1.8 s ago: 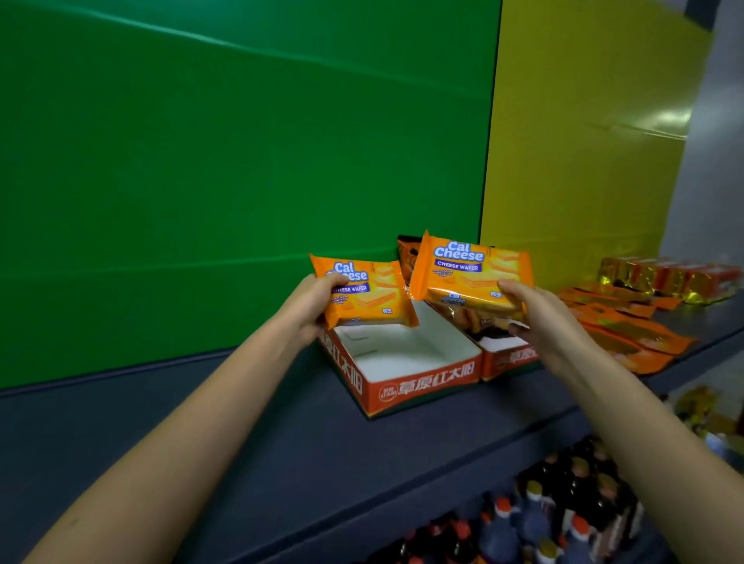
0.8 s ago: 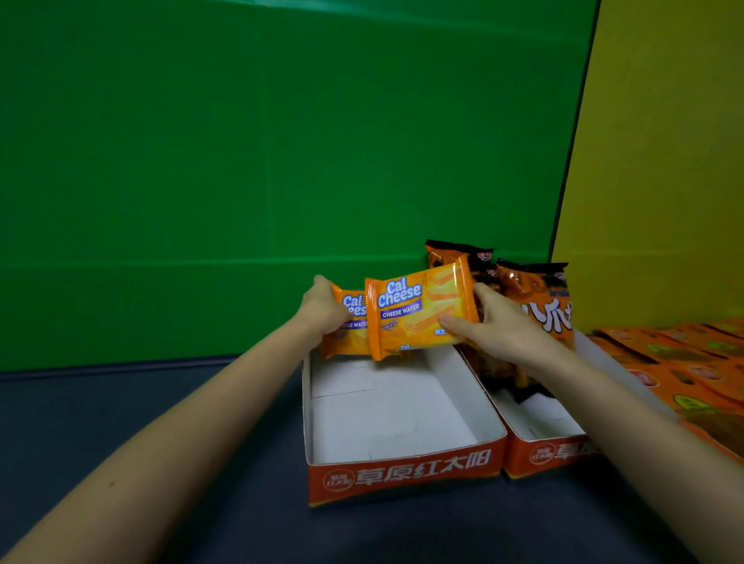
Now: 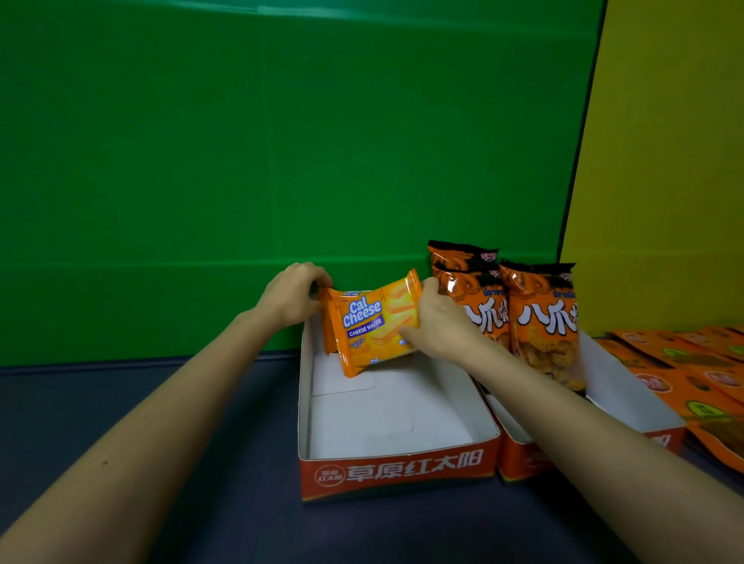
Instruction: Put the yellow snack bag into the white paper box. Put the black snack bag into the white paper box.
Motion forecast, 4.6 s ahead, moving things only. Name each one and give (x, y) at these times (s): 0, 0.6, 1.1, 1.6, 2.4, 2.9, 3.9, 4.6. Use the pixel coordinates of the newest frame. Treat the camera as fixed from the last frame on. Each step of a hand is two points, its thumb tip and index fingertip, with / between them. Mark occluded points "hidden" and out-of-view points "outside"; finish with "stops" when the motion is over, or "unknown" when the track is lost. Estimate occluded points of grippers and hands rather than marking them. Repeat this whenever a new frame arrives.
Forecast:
left hand: (319, 299)/(327, 283) (299, 297)/(301, 285) (258, 311)/(259, 299) outside unknown
right hand: (402, 326)/(421, 293) (404, 322)/(400, 295) (345, 314)/(345, 291) (8, 429)/(22, 388) unknown

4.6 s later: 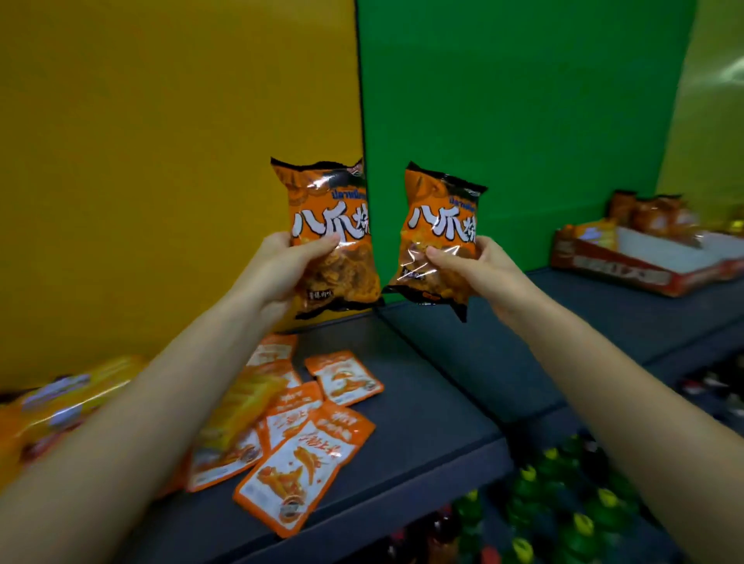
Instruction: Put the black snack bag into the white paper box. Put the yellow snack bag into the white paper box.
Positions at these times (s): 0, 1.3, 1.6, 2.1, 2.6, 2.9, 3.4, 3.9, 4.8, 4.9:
black and orange snack bag: (330, 238) outside (738, 201) (695, 218) (688, 232) (684, 234) (682, 225) stops
black and orange snack bag: (439, 241) outside outside (741, 190) (710, 224) stops
left hand: (343, 237)/(335, 229) outside outside/(739, 196) (715, 214)/(679, 212) (703, 232)/(669, 215) (696, 235)/(664, 222) (710, 246)/(698, 247) outside outside outside
right hand: (426, 252)/(446, 239) outside outside outside (725, 232)/(712, 216) (719, 234)/(717, 208) outside/(729, 234) outside/(740, 314) outside outside/(287, 558)

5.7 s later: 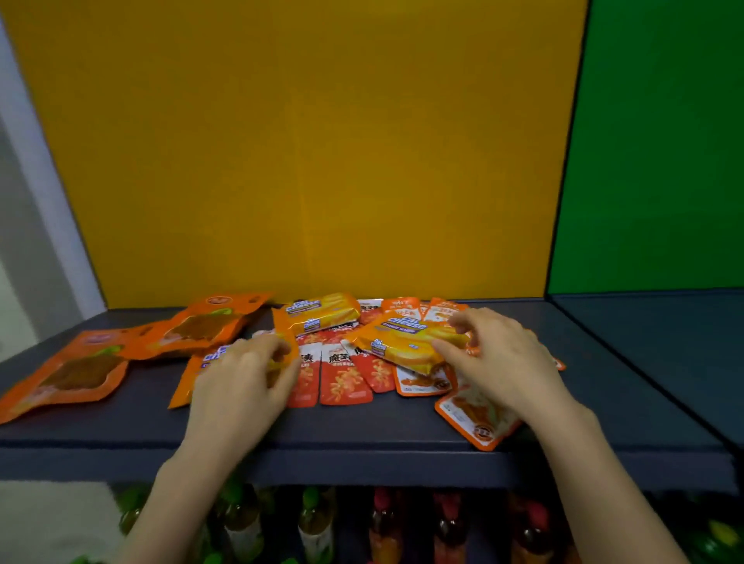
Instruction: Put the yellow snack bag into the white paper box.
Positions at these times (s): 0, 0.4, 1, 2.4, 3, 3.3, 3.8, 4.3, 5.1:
yellow Cal Cheese wafer pack: (221, 366) (251, 362) (254, 368) outside outside outside outside outside outside
yellow Cal Cheese wafer pack: (405, 341) (402, 341) (396, 340) outside outside outside outside outside outside
left hand: (300, 359)/(287, 356) (246, 347)/(182, 351) (247, 373)/(202, 345) outside outside outside outside outside outside
right hand: (429, 336)/(444, 318) (398, 328)/(466, 337) (379, 350)/(445, 321) outside outside outside outside outside outside

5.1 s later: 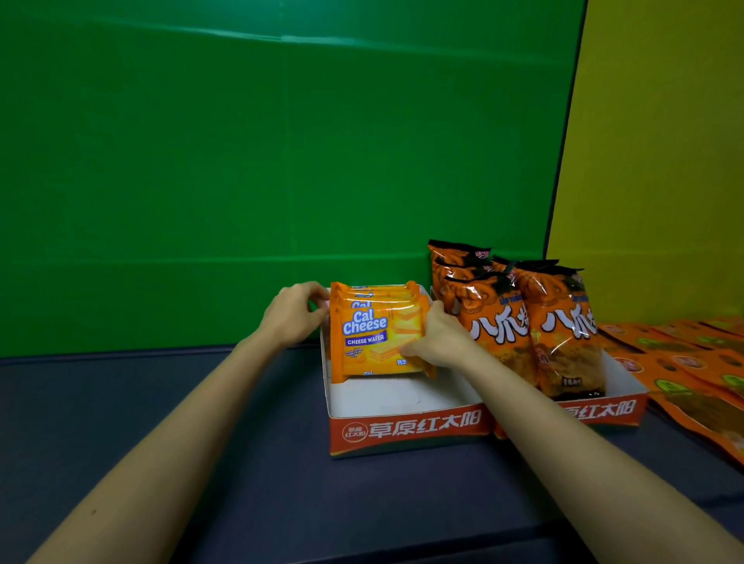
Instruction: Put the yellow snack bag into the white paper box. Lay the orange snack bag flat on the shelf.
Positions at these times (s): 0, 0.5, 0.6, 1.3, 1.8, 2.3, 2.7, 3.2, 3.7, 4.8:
left hand: (323, 305)/(327, 296) (282, 321)/(286, 316) (267, 325)/(270, 322) outside unknown
right hand: (397, 346)/(427, 304) (402, 326)/(414, 281) (373, 315)/(377, 281) outside outside unknown

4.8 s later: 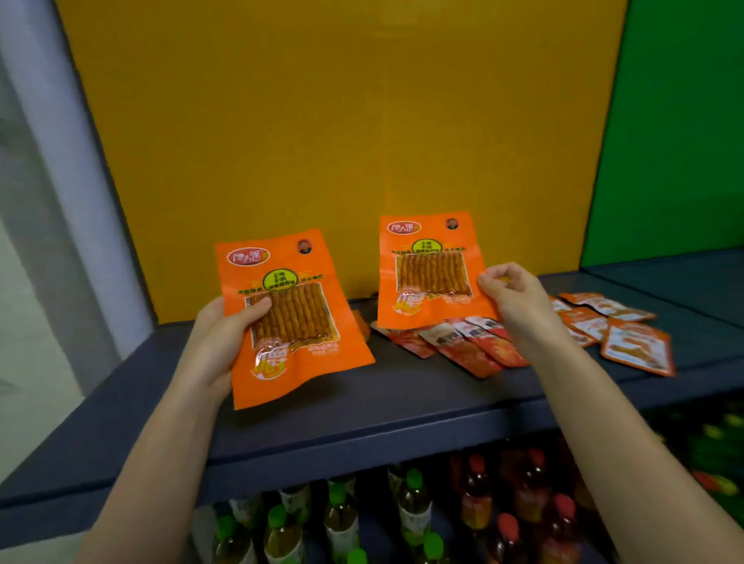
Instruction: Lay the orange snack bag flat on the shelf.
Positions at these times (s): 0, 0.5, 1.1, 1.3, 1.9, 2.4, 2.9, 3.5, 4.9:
flat orange snack pouch: (291, 316) (563, 320) outside outside outside outside outside outside outside
flat orange snack pouch: (432, 270) (736, 315) outside outside outside outside outside outside outside
left hand: (271, 293)/(267, 282) (556, 296)/(559, 285) outside outside outside outside outside outside outside
right hand: (479, 271)/(483, 275) outside outside outside outside outside outside outside outside

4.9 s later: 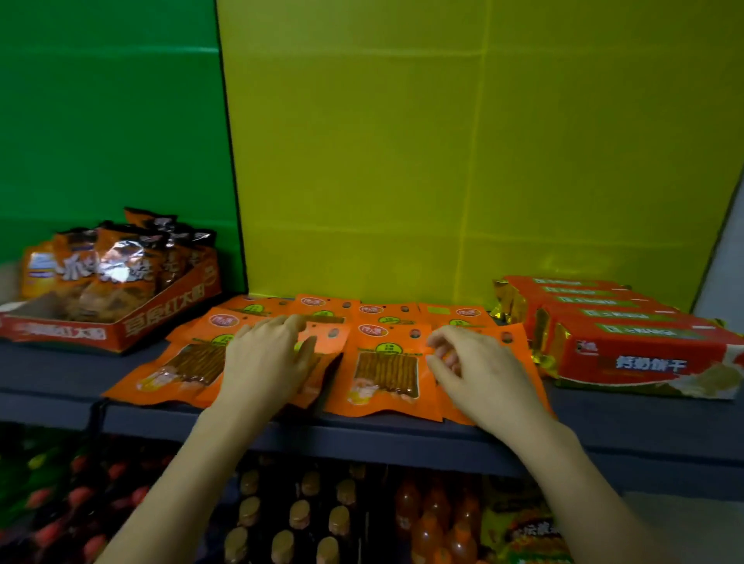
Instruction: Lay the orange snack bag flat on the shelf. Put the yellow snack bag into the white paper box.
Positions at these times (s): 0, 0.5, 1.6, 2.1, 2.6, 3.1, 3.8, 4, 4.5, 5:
left hand: (312, 336)/(301, 328) outside outside outside outside outside outside outside outside outside
right hand: (425, 349)/(422, 339) (56, 430)/(57, 404) outside outside outside outside outside outside outside outside

